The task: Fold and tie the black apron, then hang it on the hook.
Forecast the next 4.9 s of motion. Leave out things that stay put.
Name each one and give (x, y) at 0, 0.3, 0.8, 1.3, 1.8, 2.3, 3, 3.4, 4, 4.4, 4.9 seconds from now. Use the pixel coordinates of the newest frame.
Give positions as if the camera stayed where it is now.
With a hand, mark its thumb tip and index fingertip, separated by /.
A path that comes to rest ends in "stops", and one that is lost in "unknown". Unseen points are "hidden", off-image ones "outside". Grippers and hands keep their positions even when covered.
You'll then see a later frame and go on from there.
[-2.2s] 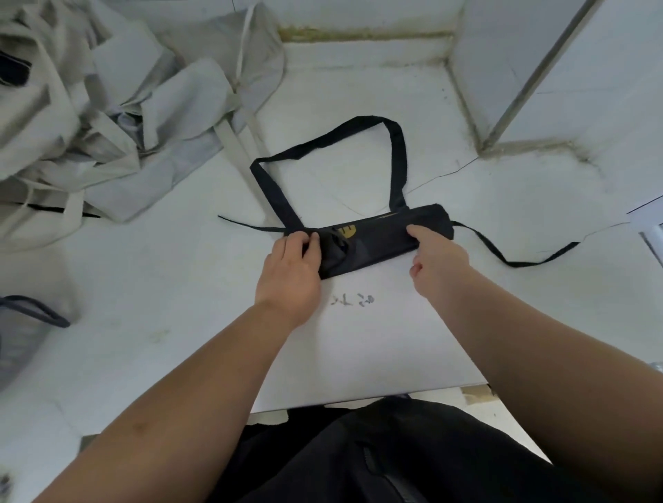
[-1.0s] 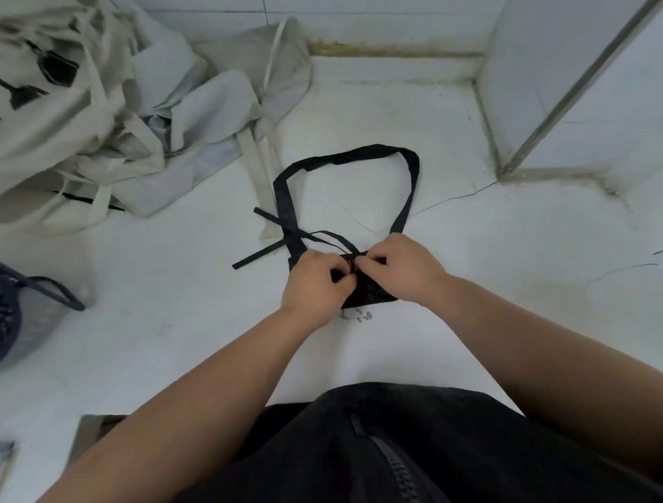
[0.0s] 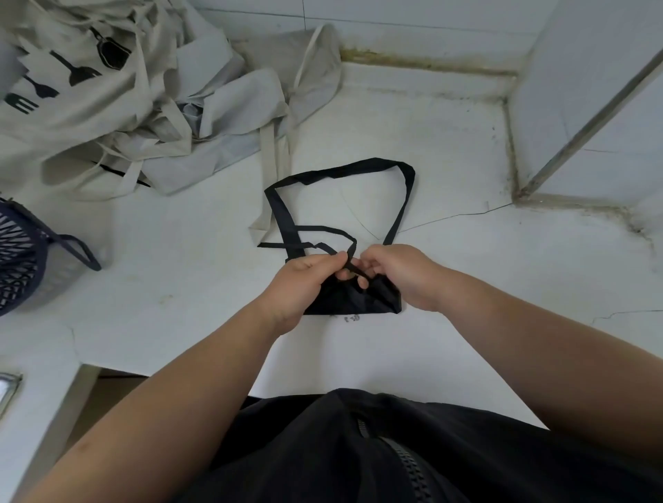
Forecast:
black apron: (350, 295) (348, 295) (349, 290) (349, 288) (351, 285) (355, 292) (341, 289) (336, 285) (323, 275) (335, 227) (338, 211)
left hand: (351, 253)/(350, 279) (346, 255)/(352, 278) (342, 260)/(348, 266) (294, 248)/(311, 257) (280, 250)/(298, 258) (321, 274)/(310, 237) (311, 259)/(313, 264) (287, 255)/(288, 256) (283, 254)/(279, 251) (283, 225)/(293, 217) (331, 208)/(302, 204)
right hand: (358, 261)/(355, 277) (327, 274)/(359, 289) (355, 263)/(344, 248) (398, 255)/(389, 244) (418, 258)/(416, 244) (366, 246)/(401, 268) (350, 257)/(351, 247) (362, 253)/(363, 260) (360, 295)/(352, 244) (365, 221)/(363, 221) (349, 220)/(360, 208)

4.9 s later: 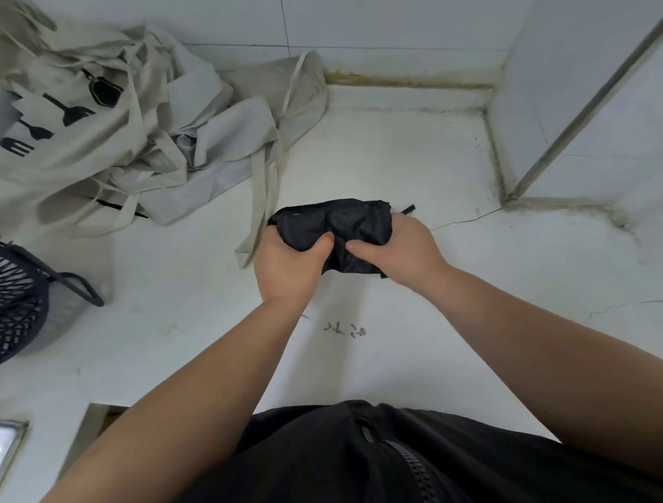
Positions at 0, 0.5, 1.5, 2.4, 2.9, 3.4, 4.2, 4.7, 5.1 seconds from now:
black apron: (337, 230) (349, 242) (346, 255) (350, 266) (348, 274) (338, 274) (333, 274) (332, 265) (335, 261)
left hand: (330, 228)/(302, 227) (330, 255)/(319, 237) (326, 263)/(321, 274) (334, 250)/(340, 241) (333, 240)/(351, 241) (327, 236)/(335, 255) (324, 240)/(335, 256) (319, 241)/(331, 242) (315, 243)/(329, 246)
right hand: (348, 238)/(357, 225) (345, 248)/(355, 256) (361, 250)/(365, 216) (354, 234)/(355, 215) (340, 243)/(328, 243) (352, 248)/(339, 248) (339, 244)/(330, 242) (340, 240)/(341, 218) (351, 231)/(355, 222)

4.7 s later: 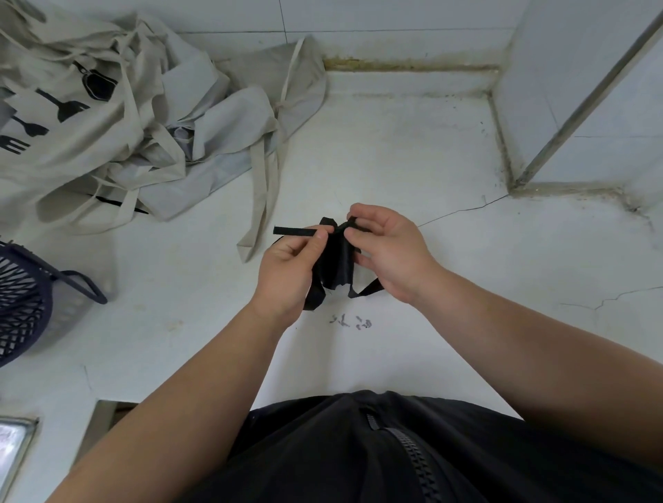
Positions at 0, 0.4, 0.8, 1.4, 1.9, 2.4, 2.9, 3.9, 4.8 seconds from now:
black apron: (336, 257) (339, 253) (331, 252) (335, 247) (326, 247) (323, 243) (320, 250) (332, 254) (343, 262)
left hand: (322, 233)/(334, 234) (318, 235)/(332, 238) (274, 241)/(293, 244) (282, 227)/(300, 230) (281, 228)/(297, 234) (293, 213)/(303, 218) (306, 226)/(314, 235) (328, 238)/(328, 224) (336, 248)/(331, 235)
right hand: (343, 232)/(344, 209) (355, 222)/(359, 213) (385, 224)/(375, 219) (364, 215)/(381, 193) (340, 236)/(343, 241) (340, 219)/(340, 230) (330, 223)/(336, 238) (335, 224)/(344, 240) (351, 234)/(345, 245)

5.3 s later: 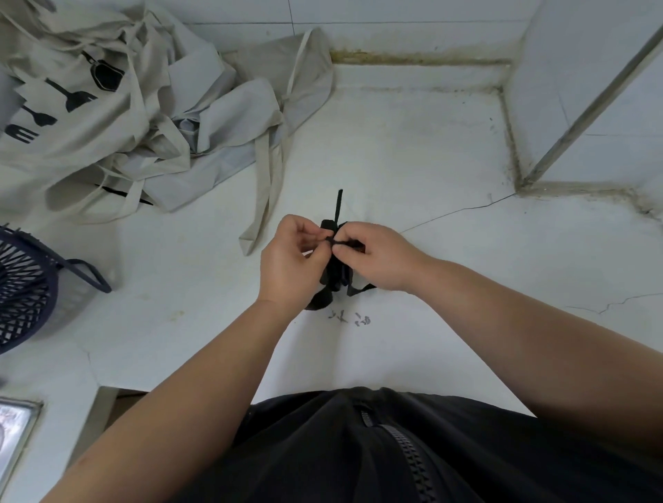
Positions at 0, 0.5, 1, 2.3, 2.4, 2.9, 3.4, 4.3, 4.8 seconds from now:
black apron: (334, 265) (335, 265) (332, 259) (403, 193) (398, 188) (376, 314) (431, 352) outside hidden
left hand: (324, 241)/(321, 231) (334, 242)/(332, 246) (298, 256)/(298, 262) (418, 236)/(443, 230) (423, 241)/(446, 229) (400, 354)/(327, 312) (527, 309)/(543, 334) unknown
right hand: (332, 243)/(333, 251) (345, 243)/(342, 256) (381, 246)/(369, 250) (426, 273)/(455, 217) (442, 266)/(416, 256) (511, 379)/(519, 389) outside unknown

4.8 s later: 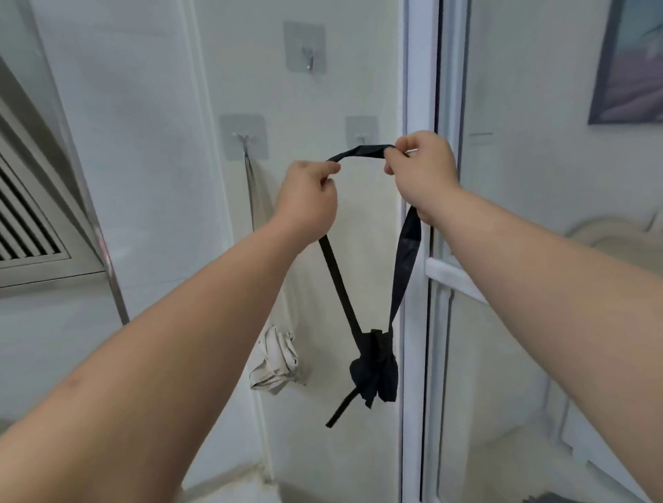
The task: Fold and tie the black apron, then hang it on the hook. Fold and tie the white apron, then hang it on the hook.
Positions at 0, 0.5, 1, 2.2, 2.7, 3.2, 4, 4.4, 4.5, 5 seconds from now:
black apron: (375, 366) (373, 322) (365, 354) stops
left hand: (322, 177)/(337, 161) (330, 154)/(347, 156) (341, 198)/(352, 193) outside outside outside outside outside outside unknown
right hand: (394, 148)/(388, 153) (391, 136)/(386, 129) (365, 184)/(357, 187) outside outside outside outside outside outside unknown

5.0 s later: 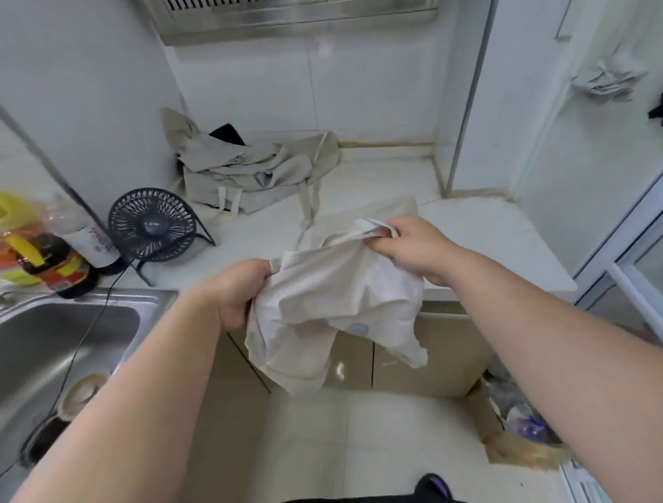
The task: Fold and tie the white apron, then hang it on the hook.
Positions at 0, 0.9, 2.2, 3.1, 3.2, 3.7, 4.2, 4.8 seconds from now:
white apron with utensil print: (337, 296) (241, 482) (284, 382) (369, 255) (380, 229) (368, 169) (354, 181) (349, 210)
left hand: (287, 273)/(309, 278) (178, 456)/(174, 452) (217, 315)/(220, 307) (299, 167)/(294, 163) (303, 137)/(300, 133) (312, 80)/(309, 74) (331, 144)/(314, 138) (318, 194)/(318, 199)
right hand: (365, 233)/(386, 241) (296, 378)/(304, 403) (366, 288)/(361, 296) (443, 130)/(435, 132) (448, 100)/(439, 102) (416, 56)/(410, 51) (371, 139)/(383, 132) (344, 203)/(352, 200)

